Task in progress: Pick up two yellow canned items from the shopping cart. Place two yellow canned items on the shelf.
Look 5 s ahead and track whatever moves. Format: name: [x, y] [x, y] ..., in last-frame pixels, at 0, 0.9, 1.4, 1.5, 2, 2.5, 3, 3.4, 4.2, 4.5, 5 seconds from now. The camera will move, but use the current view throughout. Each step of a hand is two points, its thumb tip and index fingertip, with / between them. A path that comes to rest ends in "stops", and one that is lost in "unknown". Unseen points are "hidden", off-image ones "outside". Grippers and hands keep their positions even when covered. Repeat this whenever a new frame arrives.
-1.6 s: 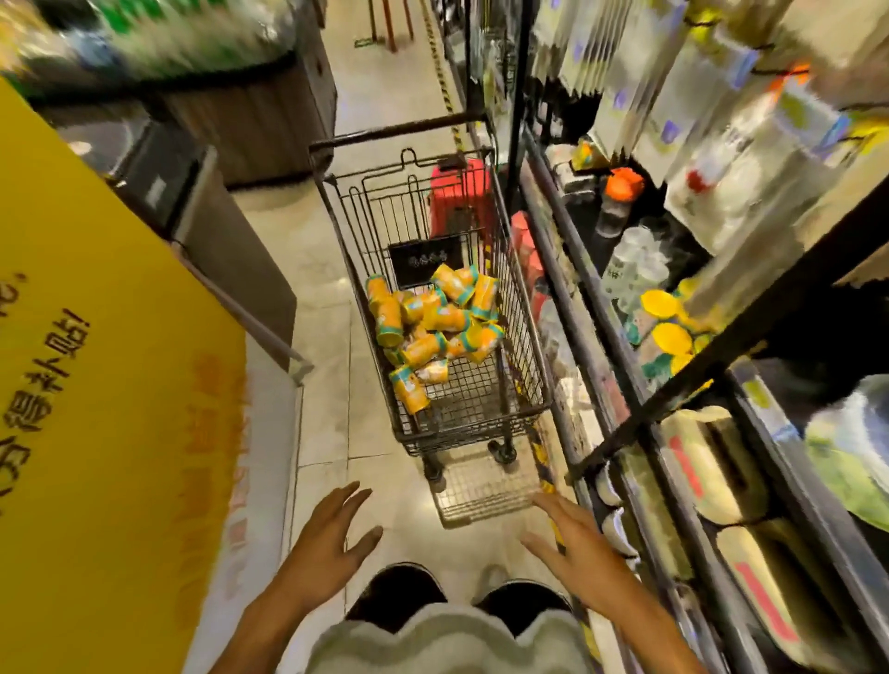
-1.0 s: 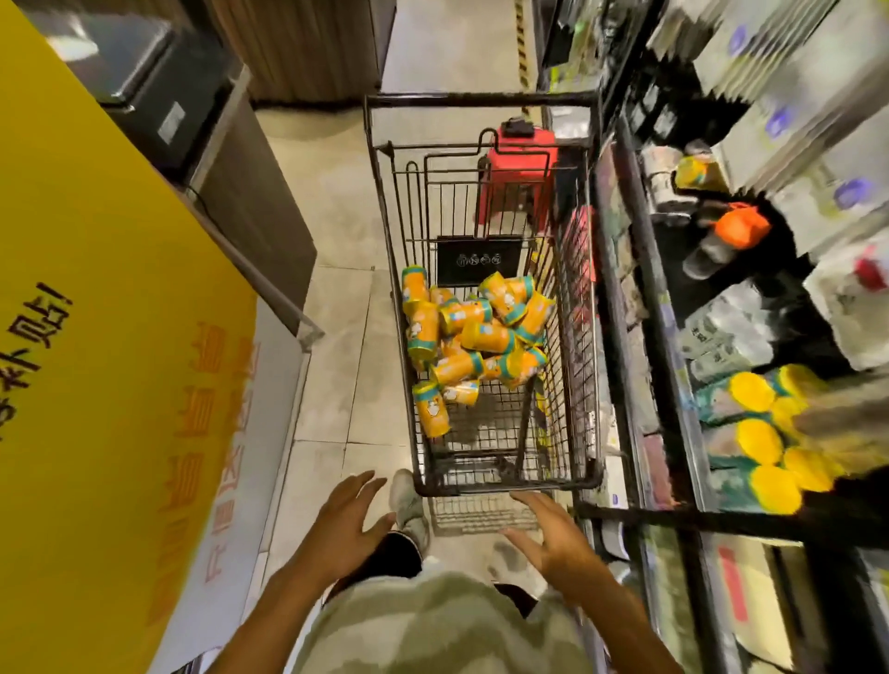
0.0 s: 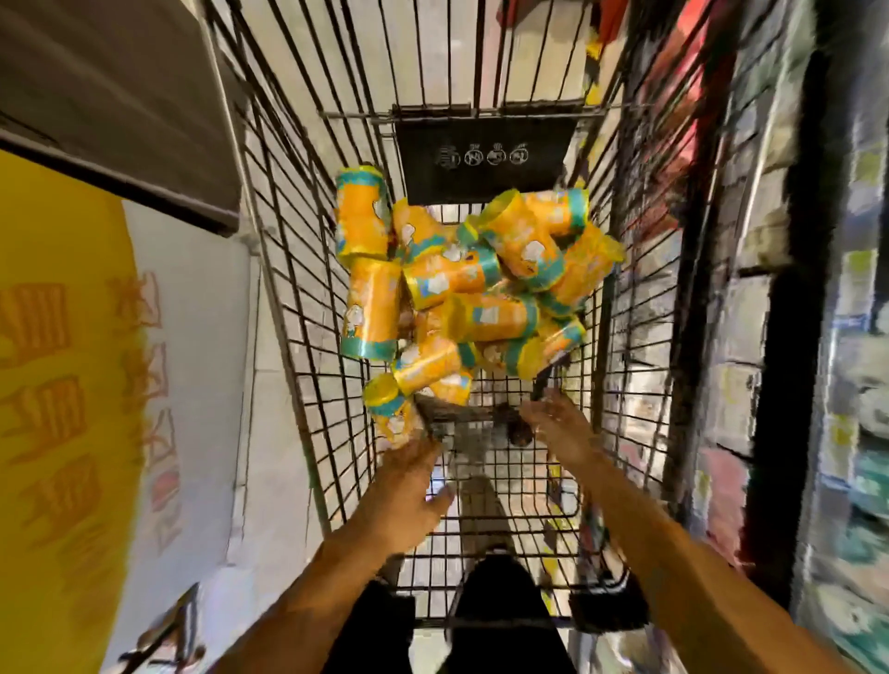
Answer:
yellow can with teal band: [511, 357] [489, 420] [421, 397] [418, 388] [430, 396] [422, 426] [331, 622] outside outside hidden hidden
yellow can with teal band: [493, 317] [493, 317] [493, 317] [493, 317] [495, 331] [525, 411] outside outside outside hidden hidden
left hand: [452, 485]/[449, 443] [493, 447]/[478, 441] [430, 396]/[429, 388] [424, 388]/[423, 379] [438, 392]/[433, 383] [439, 430]/[430, 409] [311, 670]/[363, 599] outside outside unknown
right hand: [514, 407]/[525, 404] [509, 450]/[507, 459] [501, 388]/[510, 371] [501, 357]/[511, 322] [494, 373]/[523, 326] [506, 446]/[517, 426] outside/[461, 667] outside outside unknown

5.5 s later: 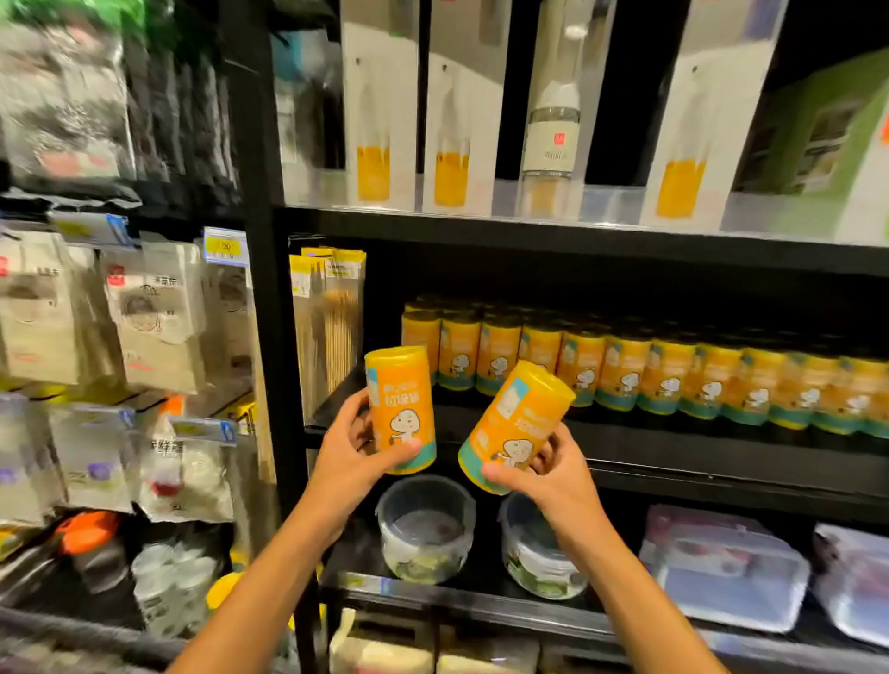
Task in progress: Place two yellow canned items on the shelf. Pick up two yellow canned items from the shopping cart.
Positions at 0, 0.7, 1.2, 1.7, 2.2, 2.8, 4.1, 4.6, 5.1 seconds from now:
yellow can with teal band: [401, 410] [408, 377] [414, 363] stops
yellow can with teal band: [515, 427] [467, 381] [460, 365] stops
left hand: [422, 450]/[388, 392] [419, 407]/[397, 367] [418, 396]/[388, 375] [412, 405]/[380, 364] outside outside outside outside outside
right hand: [481, 484]/[515, 425] [440, 417]/[478, 388] [441, 399]/[470, 400] [454, 413]/[481, 378] outside outside outside outside outside

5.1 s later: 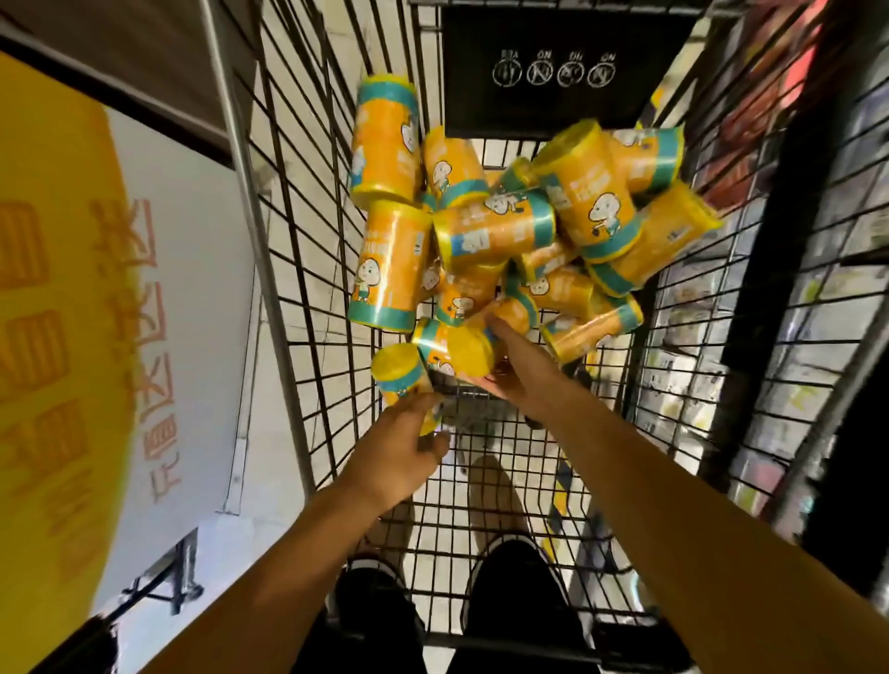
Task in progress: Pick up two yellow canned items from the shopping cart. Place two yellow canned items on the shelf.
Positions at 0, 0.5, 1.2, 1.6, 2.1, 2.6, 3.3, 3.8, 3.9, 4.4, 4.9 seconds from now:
yellow can with teal band: [488, 335] [532, 450] [487, 389] [473, 348] [453, 402] outside outside hidden hidden hidden hidden
yellow can with teal band: [588, 190] [588, 190] [588, 190] [578, 186] [608, 322] outside outside outside hidden hidden hidden
left hand: [447, 436]/[446, 406] [479, 395]/[483, 386] [473, 413]/[464, 392] [461, 384]/[456, 365] [435, 494]/[426, 409] unknown
right hand: [481, 320]/[478, 338] [562, 462]/[522, 436] [609, 295]/[635, 251] [574, 243]/[627, 177] [627, 381]/[600, 368] outside outside unknown

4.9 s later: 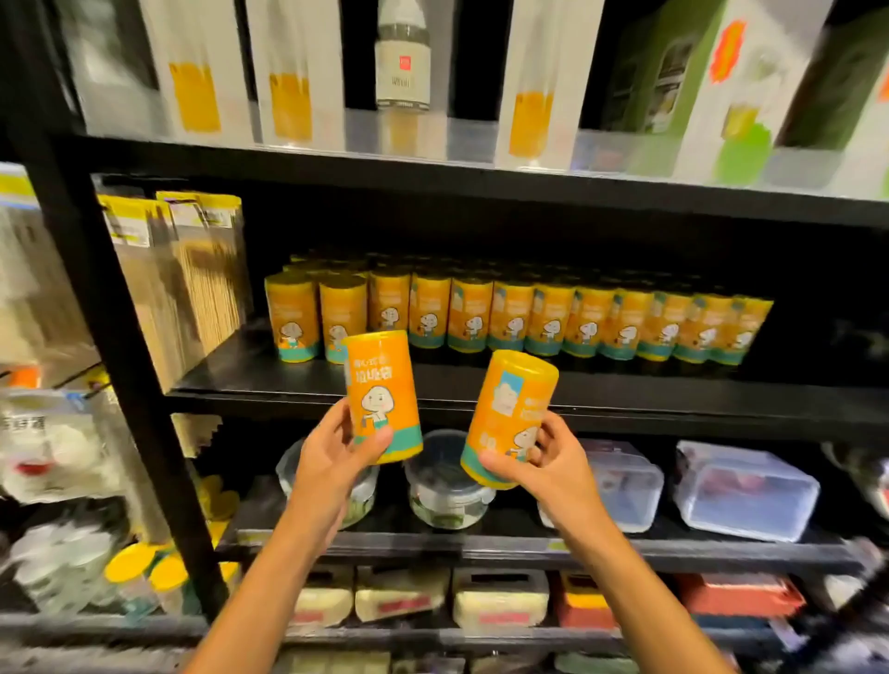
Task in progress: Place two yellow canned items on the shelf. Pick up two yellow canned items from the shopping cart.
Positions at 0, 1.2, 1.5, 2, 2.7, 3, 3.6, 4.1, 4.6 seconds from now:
yellow can with teal band: [383, 396] [387, 332] [388, 330] [384, 326] [384, 326] [384, 326] hidden hidden hidden
yellow can with teal band: [508, 418] [447, 336] [432, 325] [430, 327] [430, 327] [430, 327] hidden hidden hidden
left hand: [398, 431]/[375, 399] [385, 362]/[370, 344] [391, 378]/[389, 353] [389, 386]/[377, 344] outside outside outside outside outside
right hand: [483, 470]/[510, 420] [427, 370]/[457, 346] [412, 360]/[450, 356] [429, 371]/[450, 340] outside outside outside outside outside

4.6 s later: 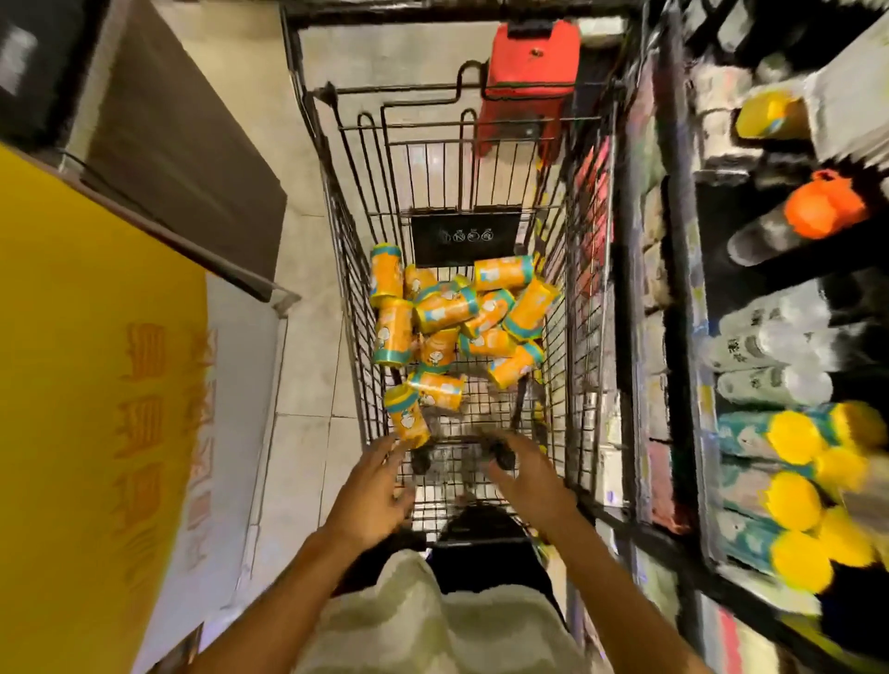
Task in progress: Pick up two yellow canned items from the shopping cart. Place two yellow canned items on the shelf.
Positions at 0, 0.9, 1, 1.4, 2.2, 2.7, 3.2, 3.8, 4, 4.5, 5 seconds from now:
yellow can with teal band: [406, 414] [406, 414] [406, 414] [420, 400] [430, 421] [457, 402] [376, 459] outside outside hidden hidden
yellow can with teal band: [438, 389] [435, 389] [438, 390] [488, 403] [495, 409] [537, 421] [440, 561] outside outside hidden hidden
left hand: [416, 482]/[409, 432] [433, 445]/[420, 423] [430, 445]/[419, 419] [421, 414]/[427, 382] [426, 427]/[421, 384] [469, 417]/[457, 401] [353, 506]/[372, 471] outside outside unknown
right hand: [487, 463]/[490, 433] [441, 413]/[455, 383] [442, 413]/[458, 386] [484, 417]/[499, 392] [482, 417]/[497, 401] [555, 394]/[528, 393] [410, 578]/[440, 530] outside outside unknown

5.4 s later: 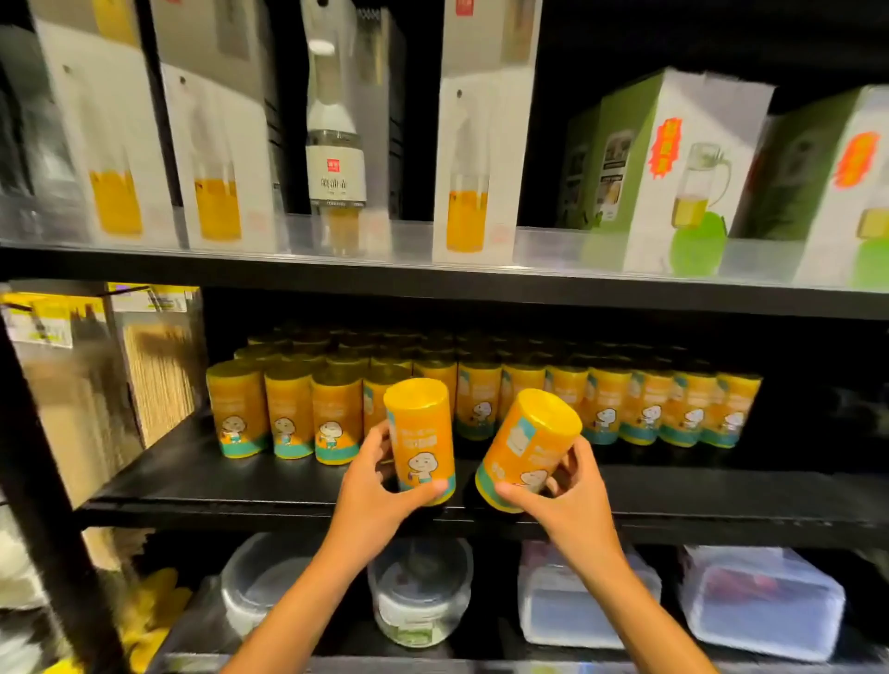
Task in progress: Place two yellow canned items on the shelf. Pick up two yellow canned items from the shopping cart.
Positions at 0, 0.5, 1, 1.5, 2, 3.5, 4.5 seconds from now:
yellow can with teal band: [421, 441] [441, 430] [446, 419] [453, 414] [463, 423] hidden hidden
yellow can with teal band: [528, 449] [512, 433] [501, 426] [487, 417] [507, 423] hidden hidden
left hand: [448, 489]/[411, 425] [452, 466]/[408, 417] [452, 480]/[453, 450] [460, 483]/[447, 433] outside/[386, 646] unknown
right hand: [497, 495]/[536, 436] [489, 474]/[516, 436] [491, 470]/[516, 450] [475, 461]/[502, 455] outside/[471, 612] outside outside

